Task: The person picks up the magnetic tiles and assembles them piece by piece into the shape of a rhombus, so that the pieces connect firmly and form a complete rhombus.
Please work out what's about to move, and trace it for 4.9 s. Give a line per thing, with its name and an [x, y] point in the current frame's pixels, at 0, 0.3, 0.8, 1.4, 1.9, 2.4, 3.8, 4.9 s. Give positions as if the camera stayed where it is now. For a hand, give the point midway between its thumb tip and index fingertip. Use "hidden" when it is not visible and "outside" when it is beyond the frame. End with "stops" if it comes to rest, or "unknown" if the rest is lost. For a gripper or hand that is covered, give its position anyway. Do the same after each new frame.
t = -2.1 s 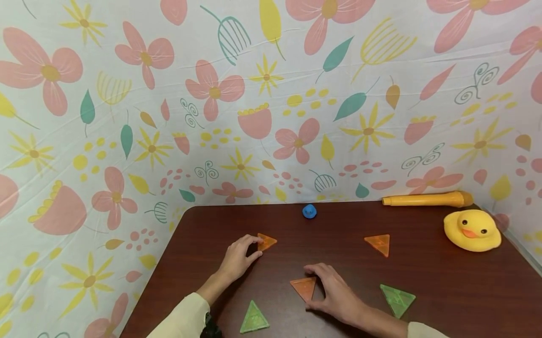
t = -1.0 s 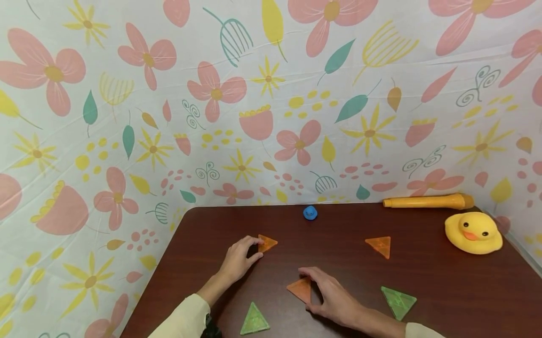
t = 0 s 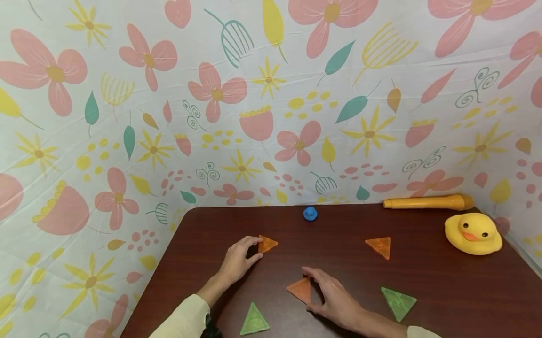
orange triangular magnetic tile: [267, 244] [267, 244] [267, 244] [267, 244] [268, 245] [268, 247] [271, 256] [291, 272]
left hand: [272, 248] [271, 243] [272, 240] [271, 240] [272, 241] [274, 243] [278, 252] [296, 272]

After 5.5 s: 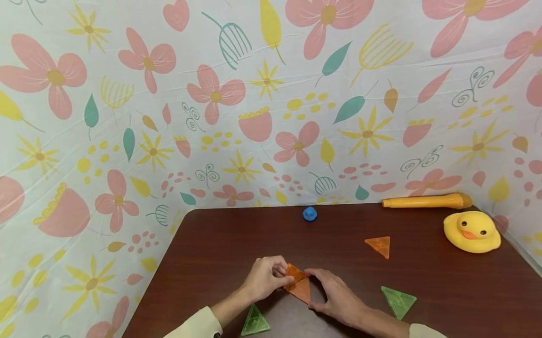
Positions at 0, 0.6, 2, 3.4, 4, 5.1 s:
left hand: [301, 276] [302, 278] [304, 279] [280, 290] [273, 310] [269, 316]

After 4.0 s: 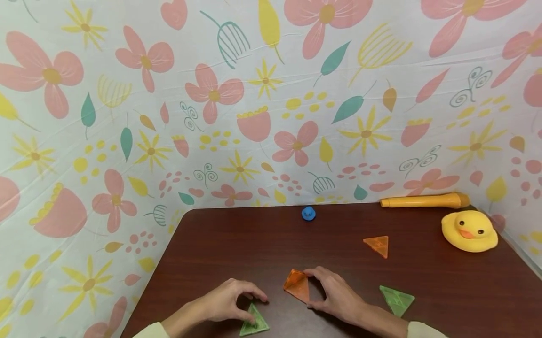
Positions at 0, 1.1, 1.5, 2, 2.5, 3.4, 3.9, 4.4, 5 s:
green triangular magnetic tile: [254, 322] [258, 318] [261, 315] [260, 313] [257, 314] [268, 311] [282, 301] [291, 297] [297, 294]
left hand: [271, 310] [268, 316] [272, 316] [271, 317] [268, 311] [273, 302] [284, 294] [293, 291] [299, 291]

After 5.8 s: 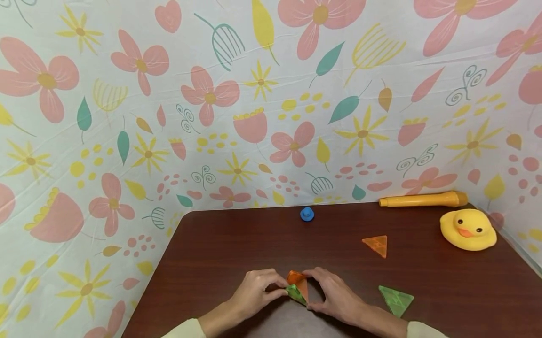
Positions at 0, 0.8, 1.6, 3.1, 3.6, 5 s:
left hand: [297, 291] [297, 292] [297, 291] [301, 289] [301, 289] [377, 297]
right hand: [311, 290] [310, 289] [310, 289] [309, 289] [309, 288] [378, 233]

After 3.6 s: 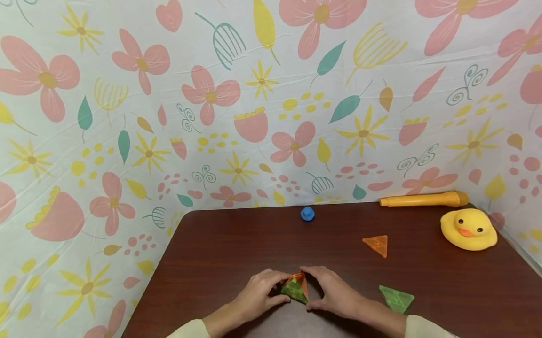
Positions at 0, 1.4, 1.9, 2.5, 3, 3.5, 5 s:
green triangular magnetic tile: [396, 300] [396, 300] [396, 300] [399, 299] [395, 299] [390, 297] [379, 294]
left hand: [302, 289] [378, 297] [395, 316] [408, 325] [401, 322] [399, 316] [384, 311]
right hand: [309, 287] [378, 233] [385, 234] [383, 238] [382, 241] [383, 242] [383, 238]

